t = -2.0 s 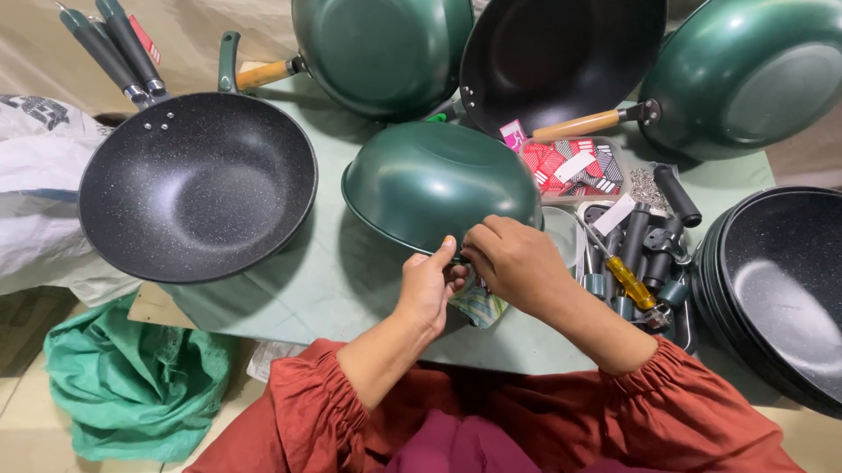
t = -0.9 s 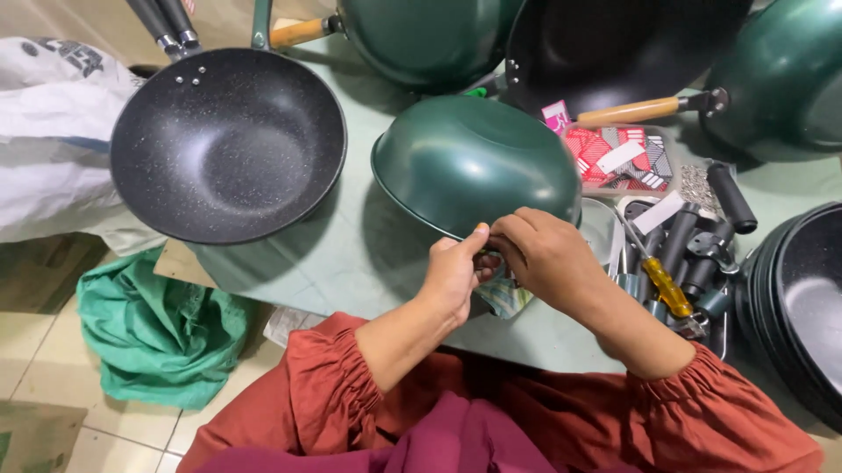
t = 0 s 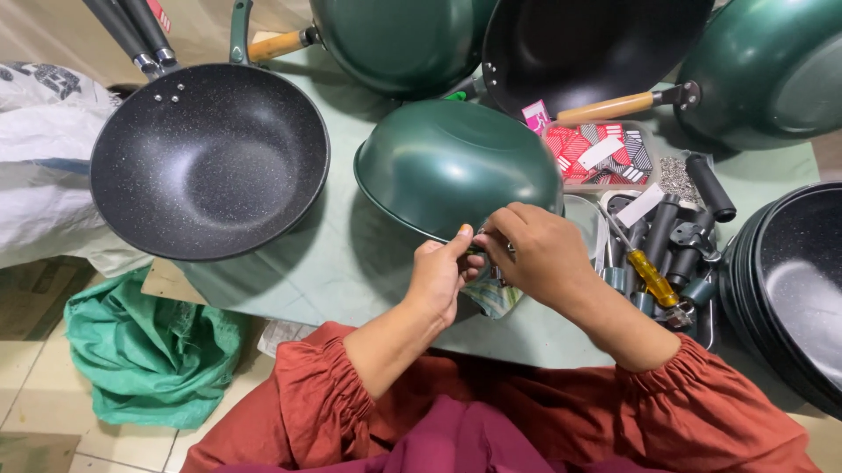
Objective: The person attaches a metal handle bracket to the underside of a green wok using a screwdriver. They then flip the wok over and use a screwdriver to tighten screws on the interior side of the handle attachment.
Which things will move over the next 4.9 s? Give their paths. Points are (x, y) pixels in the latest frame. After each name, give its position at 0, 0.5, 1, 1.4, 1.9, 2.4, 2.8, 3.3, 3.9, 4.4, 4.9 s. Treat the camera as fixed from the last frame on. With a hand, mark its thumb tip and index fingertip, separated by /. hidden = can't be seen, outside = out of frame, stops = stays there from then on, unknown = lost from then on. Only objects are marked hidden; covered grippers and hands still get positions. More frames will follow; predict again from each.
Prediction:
green wok with black speckled interior: (458, 172) (458, 171) (457, 171) (453, 173) (452, 184) (452, 193) (458, 192) (457, 192) (460, 176) (463, 177) (467, 178)
metal handle bracket: (487, 250) (485, 247) (488, 246) (485, 250) (488, 254) (492, 258) (495, 261) (499, 266) (501, 257) (503, 250) (512, 262)
right hand: (488, 233)/(495, 230) (490, 233)/(493, 231) (491, 232)/(498, 230) (488, 234)/(492, 230) (488, 255)/(490, 239) (487, 258)/(498, 255) (488, 241)/(507, 247) (500, 259)/(503, 255) (494, 241)/(510, 242) (504, 235)/(514, 244) (508, 226)/(519, 245)

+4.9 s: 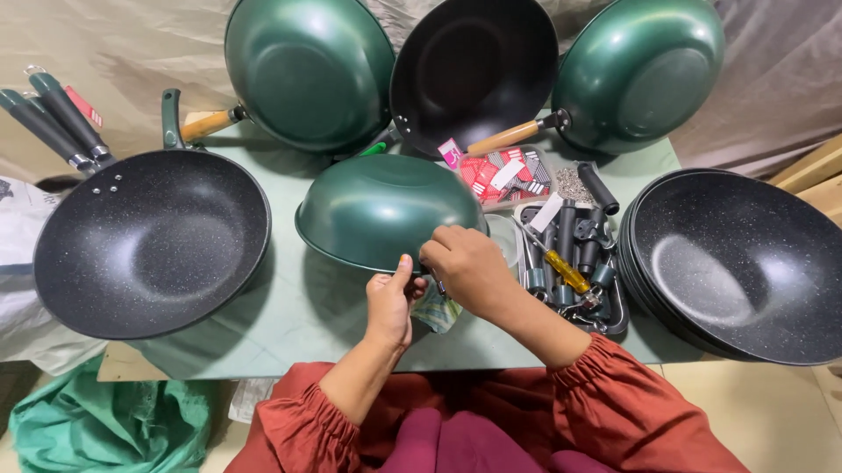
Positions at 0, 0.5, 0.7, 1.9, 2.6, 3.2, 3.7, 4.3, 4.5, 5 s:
green wok with black speckled interior: (391, 214) (389, 211) (381, 200) (397, 246) (391, 259) (395, 255) (382, 255) (376, 259) stops
metal handle bracket: (433, 273) (430, 255) (429, 248) (501, 223) (498, 242) (502, 235) (490, 242) (486, 244) (484, 235) (484, 244)
left hand: (407, 253)/(409, 274) (409, 252)/(414, 271) (397, 234)/(401, 250) (482, 201)/(465, 213) (482, 264)/(473, 257) (511, 284)/(510, 277) (497, 292)/(493, 282) (463, 288)/(469, 260) (460, 277)/(466, 245) (464, 285)/(471, 253)
right hand: (424, 246)/(436, 259) (425, 258)/(437, 254) (479, 256)/(453, 205) (466, 289)/(464, 272) (484, 287)/(490, 290) (575, 236)/(569, 233) (566, 249)/(562, 248) (556, 255)/(553, 250) stops

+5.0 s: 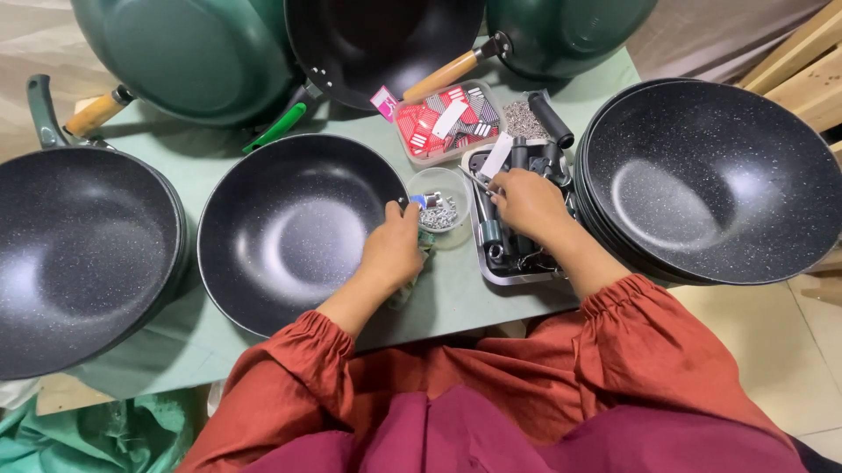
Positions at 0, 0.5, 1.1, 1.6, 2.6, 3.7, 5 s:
yellow-handled screwdriver: (492, 196) (503, 202) (481, 200) (361, 200) (340, 222) stops
left hand: (408, 249)/(411, 213) (399, 218)/(391, 190) (427, 216)/(420, 191) (358, 228)/(357, 210) (338, 234)/(329, 228) (339, 231)/(330, 224) (336, 229)/(322, 224)
right hand: (497, 198)/(495, 192) (510, 210)/(511, 199) (471, 186)/(483, 169) (422, 173)/(421, 166) (409, 190)/(413, 195) stops

